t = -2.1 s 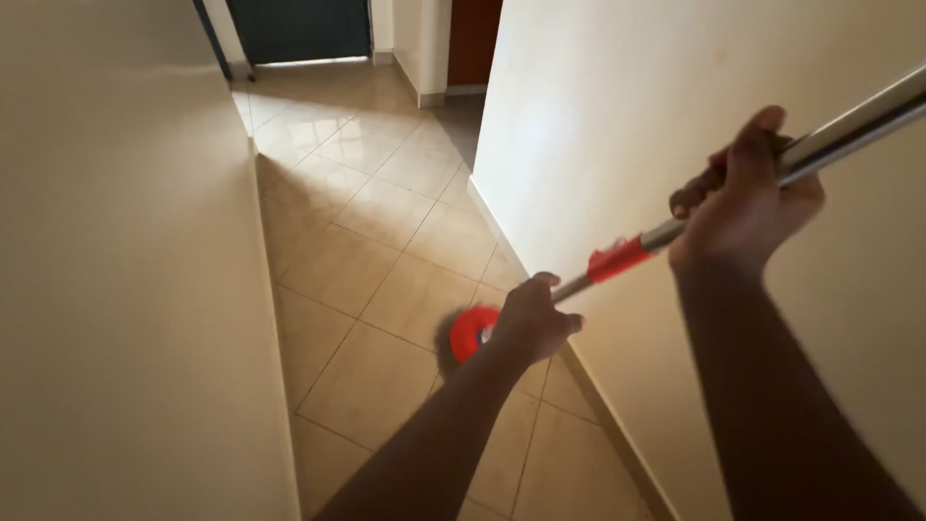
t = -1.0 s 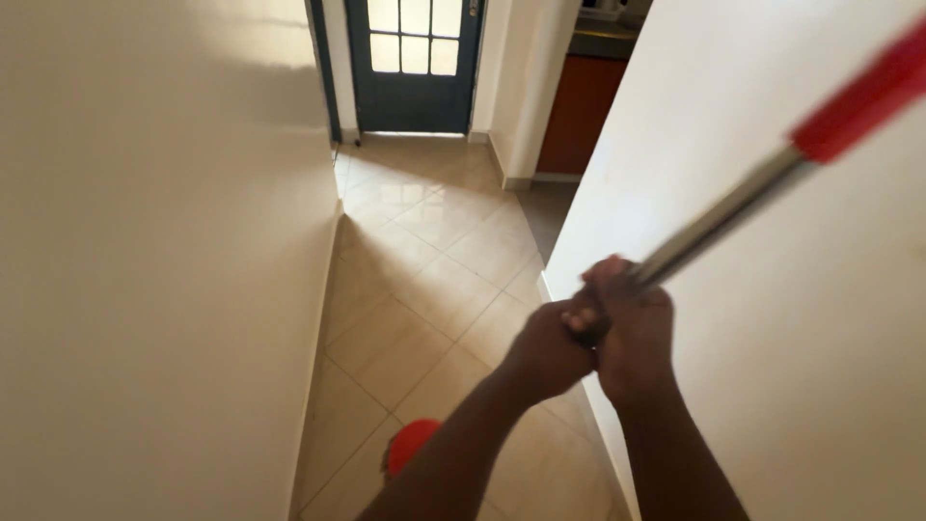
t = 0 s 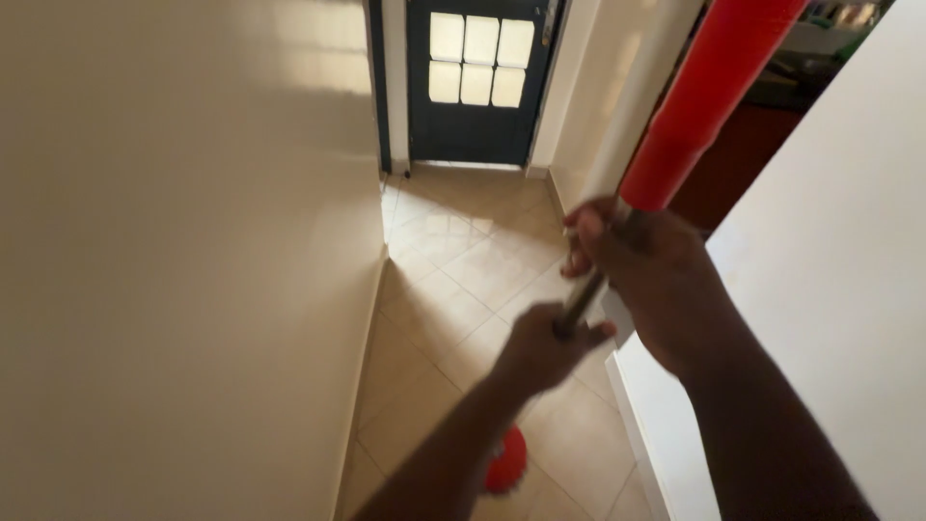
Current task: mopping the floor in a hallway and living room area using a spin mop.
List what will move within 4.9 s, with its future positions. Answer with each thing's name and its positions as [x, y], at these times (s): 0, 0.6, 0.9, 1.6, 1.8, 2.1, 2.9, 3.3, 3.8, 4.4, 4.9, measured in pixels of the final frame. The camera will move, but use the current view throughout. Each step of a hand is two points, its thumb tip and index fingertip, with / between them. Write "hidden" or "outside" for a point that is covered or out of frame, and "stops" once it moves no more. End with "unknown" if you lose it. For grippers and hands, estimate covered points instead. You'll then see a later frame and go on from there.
red spin mop with metal pole: [579, 304] [517, 160] [518, 134] [515, 74] [507, 55] [510, 38] [504, 32] [463, 33] [419, 23] [390, 25] [352, 11]
left hand: [612, 333]/[576, 350] [536, 183]/[523, 188] [533, 151]/[522, 156] [529, 93]/[521, 102] [525, 72]/[517, 81] [527, 56]/[516, 65] [514, 51]/[508, 58] [473, 51]/[469, 53] [431, 36]/[425, 41] [400, 36]/[397, 42] [361, 23]/[358, 25]
right hand: [590, 223]/[573, 239] [518, 99]/[517, 119] [520, 66]/[526, 92] [515, 21]/[517, 29] [510, 5]/[513, 11] outside outside outside outside outside outside

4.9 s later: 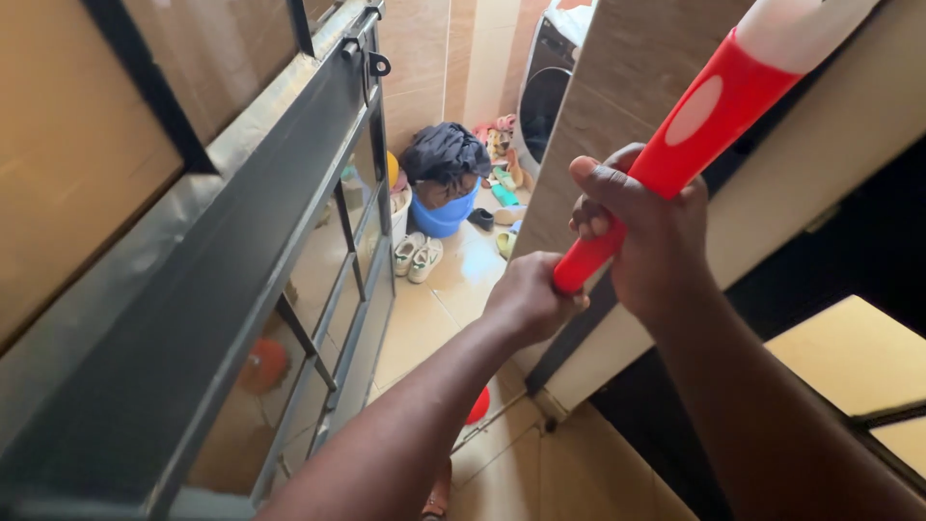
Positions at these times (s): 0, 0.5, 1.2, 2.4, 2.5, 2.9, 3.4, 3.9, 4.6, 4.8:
red spin mop with metal pole: [567, 278] [524, 92] [507, 151] [499, 159] [502, 161] [510, 195] [506, 247] [527, 299] [542, 332] [508, 367]
left hand: [588, 301]/[575, 292] [557, 117]/[539, 121] [511, 163]/[515, 166] [504, 177]/[501, 180] [510, 178]/[508, 180] [519, 206]/[513, 204] [527, 259]/[503, 263] [538, 302]/[533, 304] [559, 356]/[545, 347] [520, 391]/[506, 380]
right hand: [586, 169]/[606, 188] outside [513, 131]/[517, 129] [510, 138]/[504, 131] [512, 142]/[508, 133] [522, 192]/[517, 183] [523, 221]/[521, 219] [539, 294]/[540, 285] [581, 312]/[576, 307] [543, 355]/[536, 346]

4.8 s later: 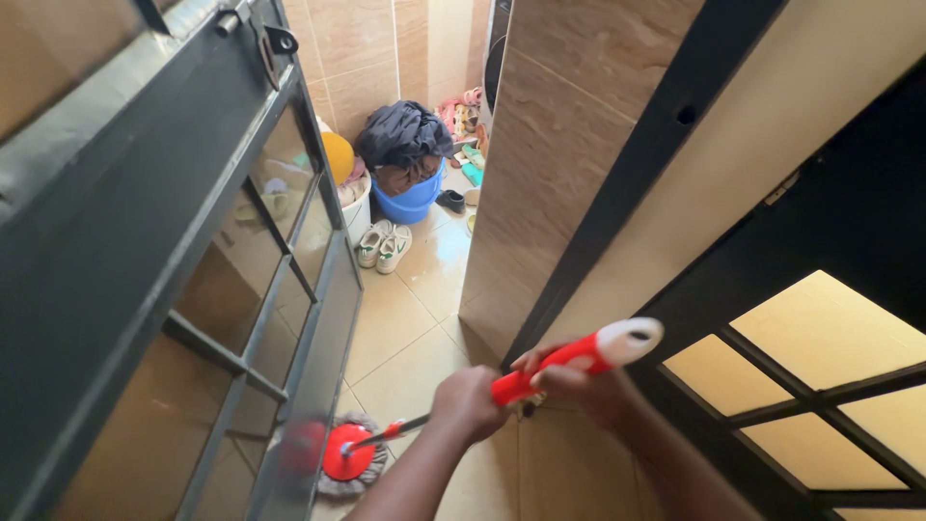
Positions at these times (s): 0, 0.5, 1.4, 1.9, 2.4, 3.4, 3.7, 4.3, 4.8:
red spin mop with metal pole: [501, 391] [527, 486] outside outside outside outside outside outside outside
left hand: [515, 415]/[499, 401] [532, 470]/[525, 470] outside outside outside outside outside outside outside
right hand: [540, 380]/[532, 370] outside/[554, 515] outside outside outside outside unknown

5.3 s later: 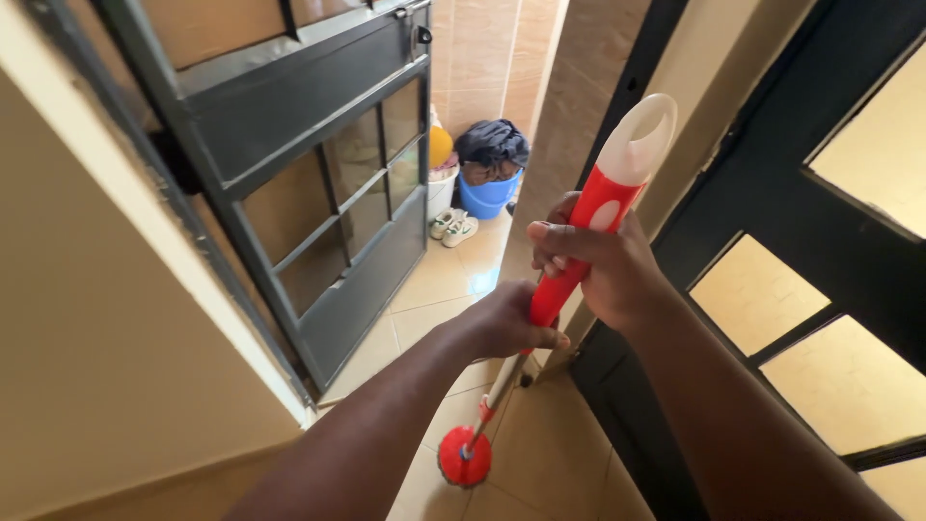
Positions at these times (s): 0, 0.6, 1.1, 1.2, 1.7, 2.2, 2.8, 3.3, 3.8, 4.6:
red spin mop with metal pole: [540, 318] [526, 232] [521, 228] [529, 230] [561, 257] [533, 261] [575, 277] [576, 292] [620, 332] [590, 372]
left hand: [566, 347]/[546, 333] [535, 262]/[530, 244] [526, 235]/[536, 226] [536, 243]/[537, 232] [573, 264]/[564, 268] [547, 273]/[538, 277] [587, 295]/[578, 290] [583, 310]/[575, 312] [628, 359]/[617, 351] [588, 390]/[581, 385]
right hand: [540, 233]/[556, 225] [510, 224]/[512, 217] [515, 225]/[518, 217] [526, 227]/[527, 223] [576, 249]/[577, 245] [544, 244]/[551, 241] [590, 260]/[590, 264] [598, 268]/[598, 271] [636, 326]/[634, 324] [625, 363]/[626, 362]

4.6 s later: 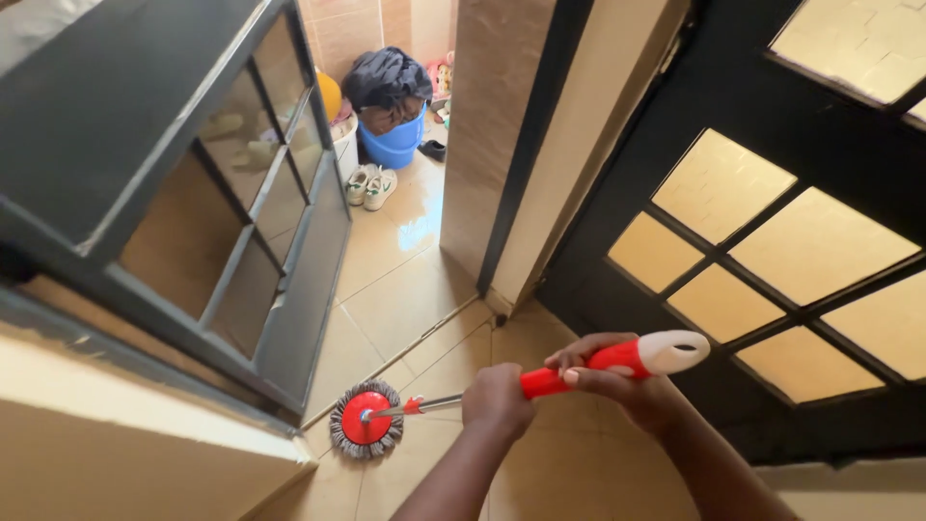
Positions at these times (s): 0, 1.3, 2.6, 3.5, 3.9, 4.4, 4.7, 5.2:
red spin mop with metal pole: [530, 385] [682, 442] [672, 456] outside outside outside [557, 500] outside
left hand: [532, 398]/[523, 391] [691, 453]/[679, 447] [658, 463]/[652, 452] outside outside outside [542, 511]/[543, 480] outside
right hand: [570, 376]/[570, 370] [713, 466]/[719, 468] [731, 515]/[741, 501] outside outside outside outside outside

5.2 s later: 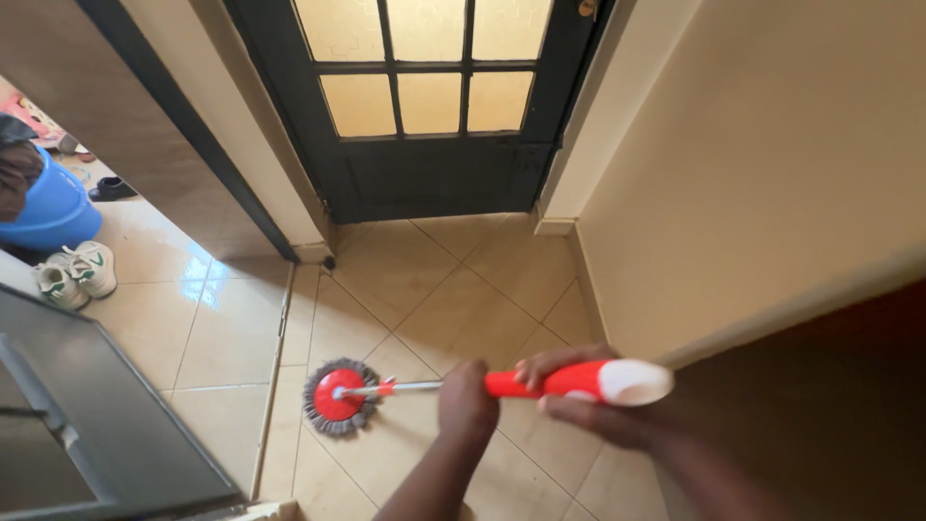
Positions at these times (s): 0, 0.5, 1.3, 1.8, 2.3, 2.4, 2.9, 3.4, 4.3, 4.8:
red spin mop with metal pole: [493, 384] [769, 398] [744, 420] [459, 462] [490, 498] [556, 488] outside outside outside outside
left hand: [484, 383]/[484, 379] [731, 386]/[736, 382] [742, 433]/[732, 419] [452, 451]/[457, 443] [481, 472]/[482, 470] [539, 459]/[541, 454] [842, 486]/[843, 469] outside outside outside
right hand: [547, 407]/[539, 395] [871, 435]/[866, 413] [861, 437]/[855, 425] [495, 519]/[493, 495] outside outside outside outside outside outside

